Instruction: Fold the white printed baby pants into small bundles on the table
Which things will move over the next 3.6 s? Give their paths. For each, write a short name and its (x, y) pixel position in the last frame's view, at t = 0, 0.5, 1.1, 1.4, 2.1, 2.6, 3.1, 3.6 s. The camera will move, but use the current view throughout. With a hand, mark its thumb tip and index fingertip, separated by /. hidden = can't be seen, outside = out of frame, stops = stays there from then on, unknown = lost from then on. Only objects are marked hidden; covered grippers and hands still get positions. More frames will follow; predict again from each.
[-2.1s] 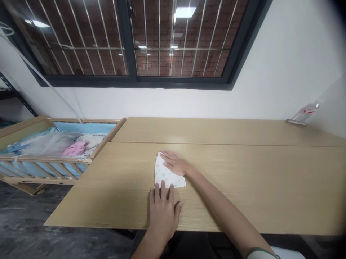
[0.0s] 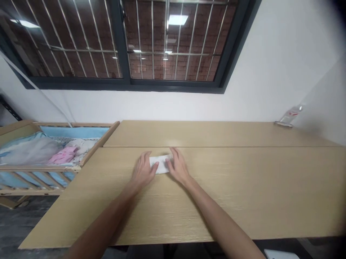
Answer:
white printed baby pants: (161, 164) (160, 164) (162, 164) (163, 163) (166, 171) stops
left hand: (157, 163)/(151, 151) (163, 171)/(156, 158) (162, 174)/(159, 159) (157, 169)/(159, 160) (159, 176)/(158, 165) (172, 188)/(173, 175) (177, 197)/(175, 181) (166, 176)/(167, 173)
right hand: (167, 160)/(170, 147) (163, 165)/(164, 154) (165, 171)/(165, 156) (170, 167)/(166, 155) (170, 160)/(174, 155) (168, 163)/(163, 154) (163, 170)/(157, 163) (171, 158)/(168, 150)

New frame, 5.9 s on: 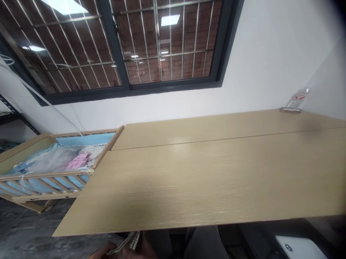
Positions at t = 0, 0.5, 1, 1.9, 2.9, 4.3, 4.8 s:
white printed baby pants: (129, 243) (82, 256) (143, 212) (167, 163) (169, 164) (151, 189) (147, 189)
right hand: (123, 252)/(128, 230) outside (170, 184)/(168, 180) (179, 149)/(179, 149) (180, 147)/(180, 146) (149, 150)/(148, 147) (139, 155)/(139, 155)

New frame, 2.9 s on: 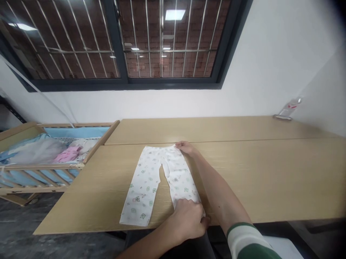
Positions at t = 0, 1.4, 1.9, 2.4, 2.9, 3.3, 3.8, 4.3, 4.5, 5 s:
white printed baby pants: (163, 163) (143, 187) (139, 188) (142, 180) (143, 184) (152, 184) (152, 185) (158, 189) (157, 179) (163, 173)
left hand: (209, 217)/(200, 217) (126, 218)/(132, 233) (121, 227)/(122, 233) (133, 236)/(138, 219) (133, 236)/(139, 220) (156, 233)/(159, 217) (141, 227)/(151, 219) (145, 228)/(149, 222) (145, 184)/(146, 182) (159, 168)/(156, 162)
right hand: (175, 146)/(175, 145) (144, 147)/(143, 144) (134, 152)/(133, 152) (128, 204)/(121, 190) (143, 155)/(143, 147) (147, 154)/(144, 147) (160, 231)/(152, 210) (171, 220)/(165, 221) (167, 182)/(165, 181) (165, 154)/(164, 149)

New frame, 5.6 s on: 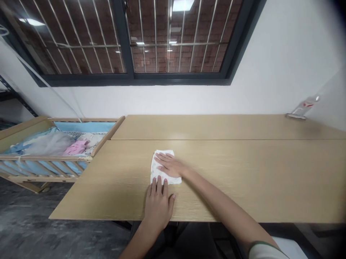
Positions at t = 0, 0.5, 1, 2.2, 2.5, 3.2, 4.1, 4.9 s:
white printed baby pants: (165, 169) (166, 168) (166, 159) (165, 155) (164, 155) (165, 154) (167, 159) (167, 157)
left hand: (171, 193)/(167, 180) (156, 181)/(161, 181) (159, 153)/(159, 155) (167, 160)/(164, 149) (164, 159)/(158, 147) (162, 161)/(164, 153) (163, 158)/(159, 153) (174, 176)/(174, 169)
right hand: (158, 168)/(154, 159) (167, 159)/(164, 159) unknown

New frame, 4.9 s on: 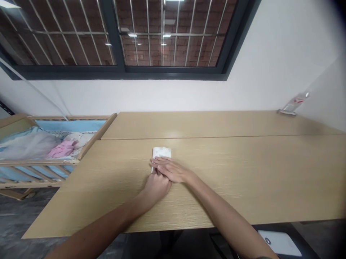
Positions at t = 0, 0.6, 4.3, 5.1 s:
white printed baby pants: (162, 158) (161, 160) (126, 217) (159, 183)
left hand: (170, 178)/(170, 170) (168, 173)/(164, 172) (74, 193)/(78, 183) (143, 167)/(143, 160)
right hand: (158, 167)/(149, 163) (163, 154)/(160, 145) (168, 186)/(156, 180) (177, 161)/(172, 161)

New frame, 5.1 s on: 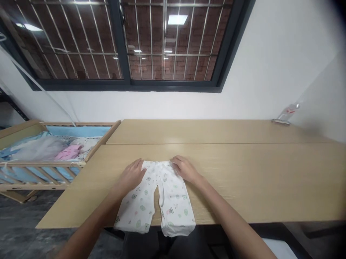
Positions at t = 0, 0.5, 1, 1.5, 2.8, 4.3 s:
white printed baby pants: (158, 183) (160, 165) (163, 165) (159, 161) (146, 182) (148, 183)
left hand: (144, 169)/(144, 163) (149, 158)/(145, 151) (174, 172)/(169, 170) (194, 210)/(189, 211) (125, 207)/(124, 218) unknown
right hand: (174, 164)/(170, 164) (174, 155)/(169, 152) (174, 148)/(172, 145) (173, 147)/(175, 147) (148, 144)/(148, 142) (149, 154)/(148, 147)

